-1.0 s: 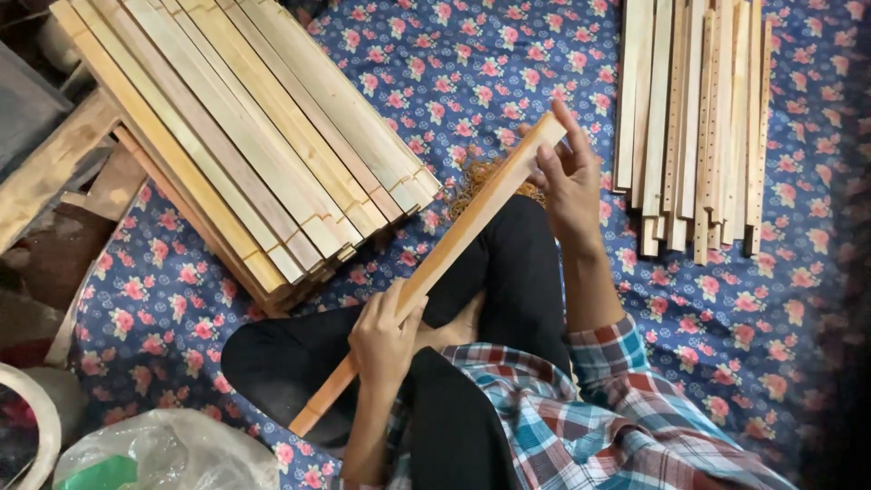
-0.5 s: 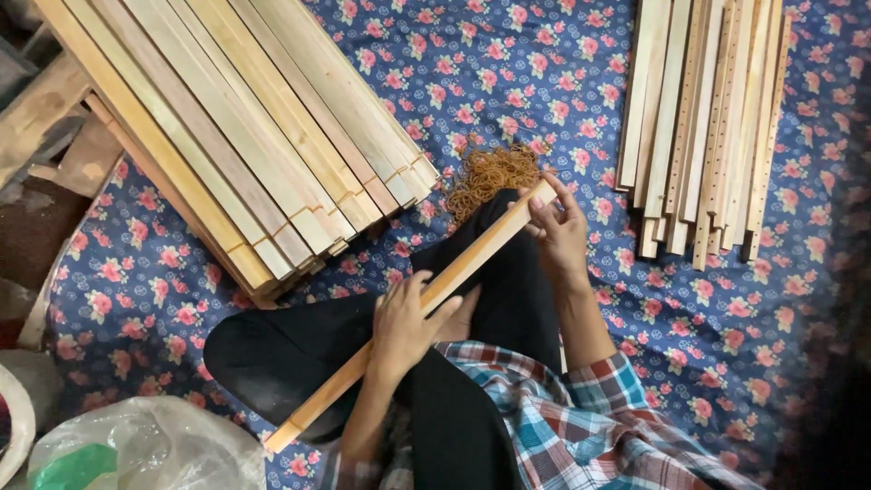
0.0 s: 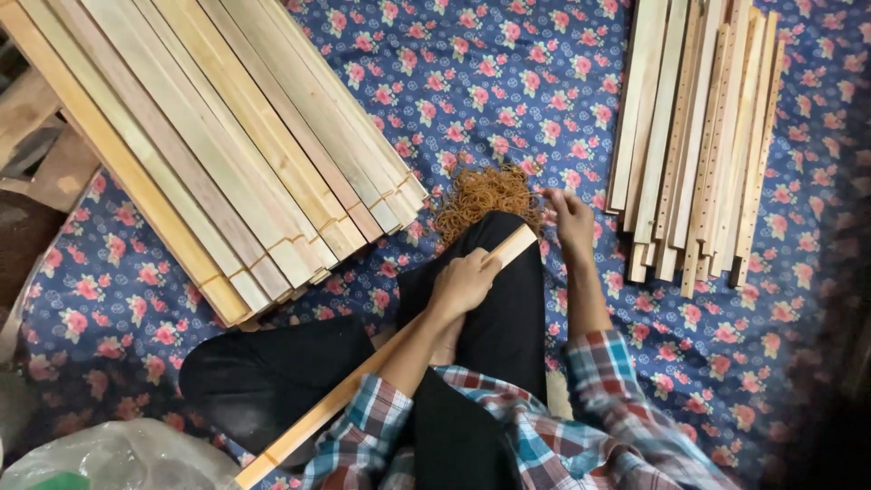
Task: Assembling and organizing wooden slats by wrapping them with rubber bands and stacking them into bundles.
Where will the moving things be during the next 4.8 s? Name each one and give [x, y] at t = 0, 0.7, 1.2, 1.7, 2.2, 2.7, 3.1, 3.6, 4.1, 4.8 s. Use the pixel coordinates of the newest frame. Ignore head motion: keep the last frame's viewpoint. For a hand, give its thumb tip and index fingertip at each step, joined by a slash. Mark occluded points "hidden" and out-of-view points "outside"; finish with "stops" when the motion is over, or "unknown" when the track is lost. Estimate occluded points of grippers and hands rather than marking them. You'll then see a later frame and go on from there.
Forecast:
bundle of long wooden slats: [384, 357] [376, 334] [354, 365] [350, 401] [322, 406] [329, 440] [205, 459] [145, 319] [307, 179] [264, 114]
brown rubber band: hidden [522, 205] [488, 250] [500, 249] [433, 304] [457, 266] [441, 366] hidden hidden hidden
left hand: [499, 262]/[490, 270] [476, 239]/[472, 242] [452, 253]/[457, 247] [456, 298]/[458, 288] [393, 265]/[402, 255] [412, 331]/[420, 310] [423, 373]/[426, 361] [444, 369]/[418, 323] [435, 310]/[361, 278] [369, 215]/[337, 186]
right hand: [550, 189]/[545, 188] [509, 211]/[510, 205] [498, 237]/[488, 235] [537, 249]/[533, 215] [456, 361]/[458, 350] [480, 270]/[461, 260] [464, 317]/[456, 300] [423, 381]/[430, 372] [434, 321]/[435, 323] [359, 238]/[361, 225]

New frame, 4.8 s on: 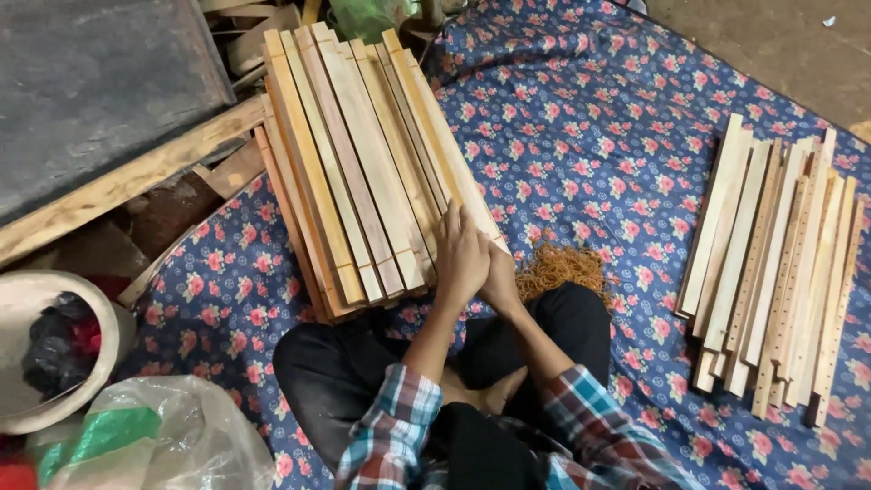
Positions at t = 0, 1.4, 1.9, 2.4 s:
left hand: [486, 236]/[465, 209] [650, 341]/[643, 316] [637, 316]/[636, 314] [637, 307]/[632, 306]
right hand: [467, 257]/[469, 249] [655, 328]/[658, 319] [682, 305]/[676, 322] [653, 292]/[680, 311]

